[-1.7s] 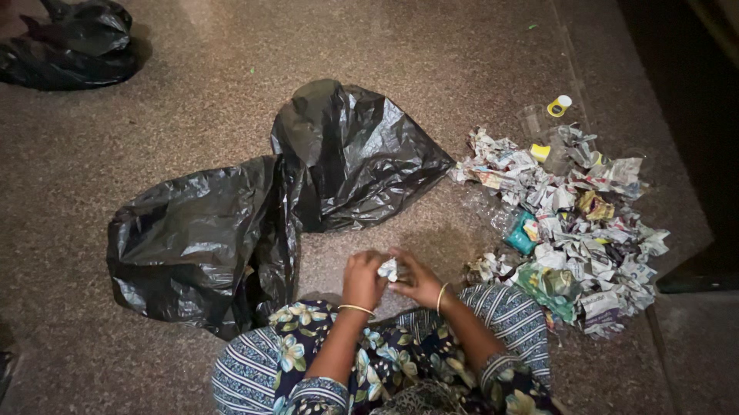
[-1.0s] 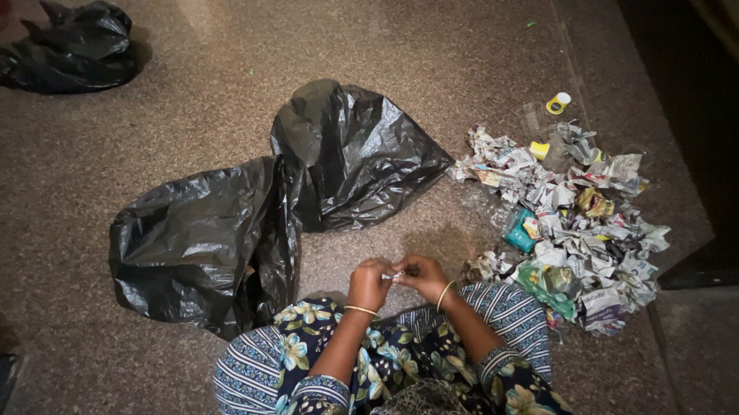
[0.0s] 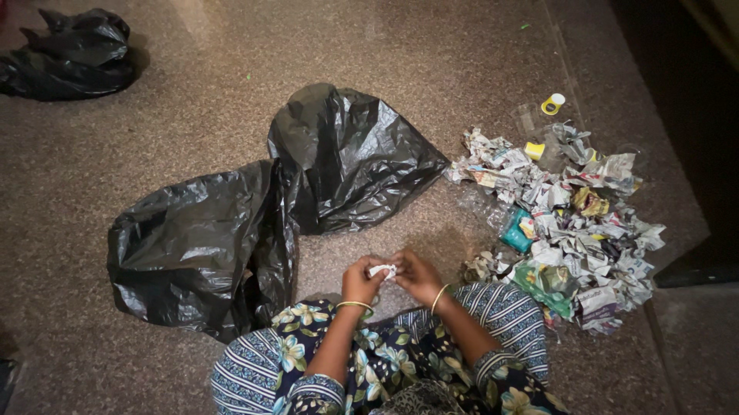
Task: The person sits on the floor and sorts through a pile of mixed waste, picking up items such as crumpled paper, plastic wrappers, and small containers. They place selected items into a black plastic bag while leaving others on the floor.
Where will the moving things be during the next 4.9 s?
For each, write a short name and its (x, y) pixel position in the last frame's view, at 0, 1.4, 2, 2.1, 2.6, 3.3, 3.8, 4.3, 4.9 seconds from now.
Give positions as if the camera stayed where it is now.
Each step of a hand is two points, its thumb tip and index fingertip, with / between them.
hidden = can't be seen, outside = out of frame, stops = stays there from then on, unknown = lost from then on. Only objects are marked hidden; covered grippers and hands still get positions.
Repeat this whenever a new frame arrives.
small crumpled paper scrap: (382, 271) (227, 222) hidden hidden hidden hidden hidden hidden hidden
wide black plastic bag: (201, 251) (184, 233) (178, 231) (178, 232) (187, 237) (199, 249) stops
clear plastic bottle with teal label: (508, 224) (508, 224) (508, 224) (508, 224) (508, 224) (508, 224) (508, 224) (497, 213) (500, 220)
left hand: (387, 272)/(382, 267) (219, 218)/(216, 208) (206, 222)/(206, 212) (209, 227)/(209, 216) (223, 237)/(219, 237) (390, 280)/(388, 275) (381, 286)/(376, 279) stops
right hand: (394, 279)/(394, 260) (394, 286)/(389, 268) (395, 286)/(389, 270) (395, 287)/(389, 270) (393, 287)/(386, 272) (390, 282)/(386, 268) (416, 255)/(413, 245) (485, 227)/(492, 218) (498, 247)/(517, 219)

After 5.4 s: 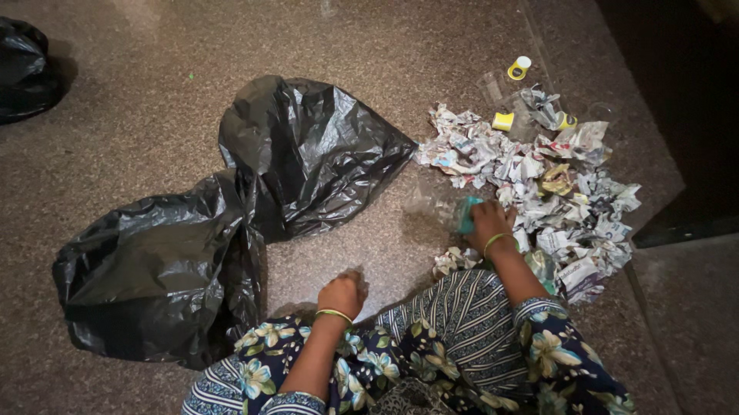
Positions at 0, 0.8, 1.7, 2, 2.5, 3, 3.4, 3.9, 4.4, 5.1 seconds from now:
yellow paper cup: hidden hidden (539, 188) (536, 189) (546, 172) (368, 250) (361, 270) (347, 263) (354, 267) (353, 266)
left hand: (364, 289)/(355, 282) (364, 289)/(356, 285) (364, 289)/(356, 282) (363, 289)/(358, 283) (363, 285)/(356, 282) (369, 287)/(351, 248) (368, 280)/(354, 256) (351, 261)/(348, 256) (357, 265)/(355, 260) (362, 269)/(349, 258)
right hand: (465, 239)/(472, 215) (531, 206)/(543, 193) (531, 187)/(541, 181) (529, 187)/(536, 184) (553, 175)/(559, 167) (377, 256)/(379, 232) (374, 266)/(376, 246) (388, 249)/(391, 236) (380, 256)/(382, 243) (375, 262)/(375, 248)

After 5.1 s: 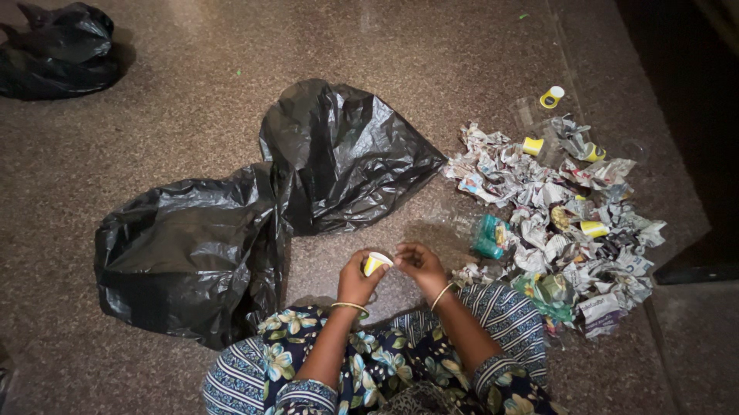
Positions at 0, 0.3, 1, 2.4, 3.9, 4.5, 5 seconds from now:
yellow paper cup: (376, 264) (382, 268) (384, 276) (384, 273) (390, 270) (389, 275) (388, 277)
left hand: (386, 268)/(373, 257) (391, 278)/(382, 258) (392, 282)/(388, 269) (395, 285)/(382, 260) (396, 283)/(385, 261) (399, 289)/(387, 269) (398, 289)/(387, 267)
right hand: (397, 263)/(399, 249) (397, 263)/(399, 250) (391, 269)/(391, 254) (390, 270)/(390, 256) (391, 272)/(390, 260) (393, 275)/(392, 268) (391, 276)/(390, 270)

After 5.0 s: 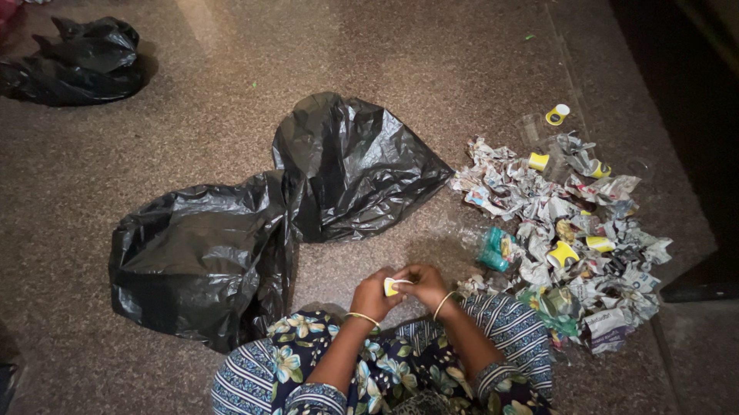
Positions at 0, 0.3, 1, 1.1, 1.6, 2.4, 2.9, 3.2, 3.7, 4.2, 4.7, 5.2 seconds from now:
yellow paper cup: (394, 286) (394, 279) (392, 276) (392, 278) (392, 280) (404, 265) (402, 261) (404, 263) (399, 263) hidden hidden hidden
left hand: (404, 298)/(393, 276) (404, 293)/(390, 265) (398, 287)/(386, 269) (397, 286)/(384, 274) (396, 278)/(385, 279) (371, 235)/(360, 226) (347, 197)/(347, 192) (339, 174)/(342, 160) (336, 172)/(345, 148) (334, 176)/(343, 149) (365, 249)/(371, 224) (378, 299)/(370, 272)
right hand: (397, 286)/(396, 280) (400, 278)/(398, 269) (394, 278)/(392, 270) (395, 281)/(392, 271) (396, 277)/(391, 270) (408, 266)/(409, 255) (406, 263)/(404, 252) (409, 263)/(408, 254) (402, 254)/(403, 255) (399, 243)/(402, 234) (400, 302)/(398, 292) (396, 304)/(390, 292)

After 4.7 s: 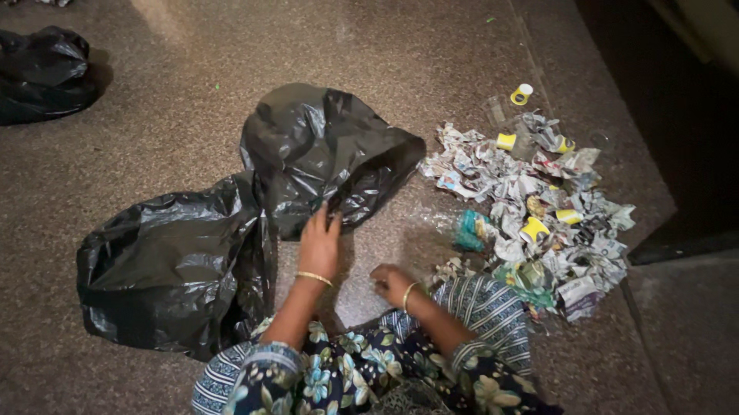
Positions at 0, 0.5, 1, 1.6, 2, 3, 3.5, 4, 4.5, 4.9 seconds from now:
crumpled newspaper piece: (509, 249) (509, 249) (509, 249) (509, 249) (509, 245) (507, 233) (521, 204) (403, 241) (366, 267) (364, 265)
left hand: (334, 239)/(337, 213) (352, 288)/(342, 261) (352, 288)/(345, 268) (356, 290)/(349, 268) (357, 290)/(352, 267) (357, 286)/(354, 264) (357, 285)/(354, 263) (367, 275)/(356, 258) (363, 271)/(354, 255) (360, 267)/(351, 250)
right hand: (375, 288)/(372, 278) (371, 290)/(365, 280) (370, 290)/(364, 279) (396, 257)/(392, 246) (466, 236)/(471, 220) (504, 236)/(512, 227) (519, 205)/(530, 196) (419, 236)/(425, 224) (380, 262)/(380, 248) (380, 263)/(376, 247)

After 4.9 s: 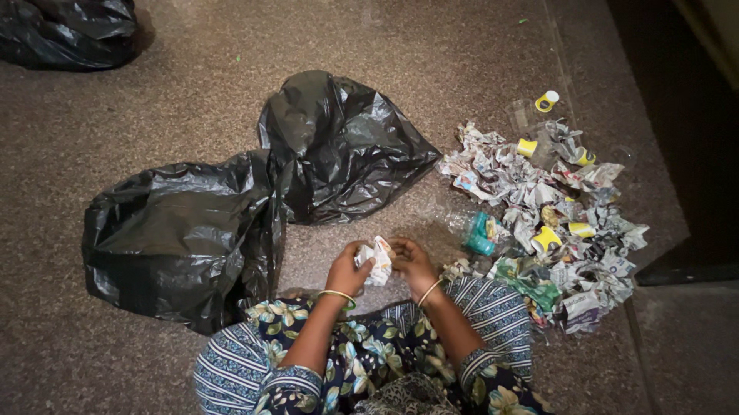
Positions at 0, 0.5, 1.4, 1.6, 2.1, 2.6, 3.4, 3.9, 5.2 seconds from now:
crumpled newspaper piece: (375, 261) (377, 263) (370, 266) (369, 265) (360, 259) (363, 257) (365, 262) (365, 263) (368, 244)
left hand: (372, 262)/(364, 244) (369, 260)/(361, 243) (365, 262)/(356, 239) (360, 258)/(353, 237) (337, 244)/(326, 231) (328, 240)/(318, 231) (341, 245)/(330, 235) (348, 243)/(338, 234) (369, 260)/(356, 239)
right hand: (392, 261)/(389, 244) (395, 263)/(391, 245) (382, 266)/(383, 250) (388, 268)/(386, 253) (397, 266)/(396, 260) (402, 263)/(399, 257) (374, 267)/(386, 242) (369, 279)/(374, 248) (381, 264)/(386, 239)

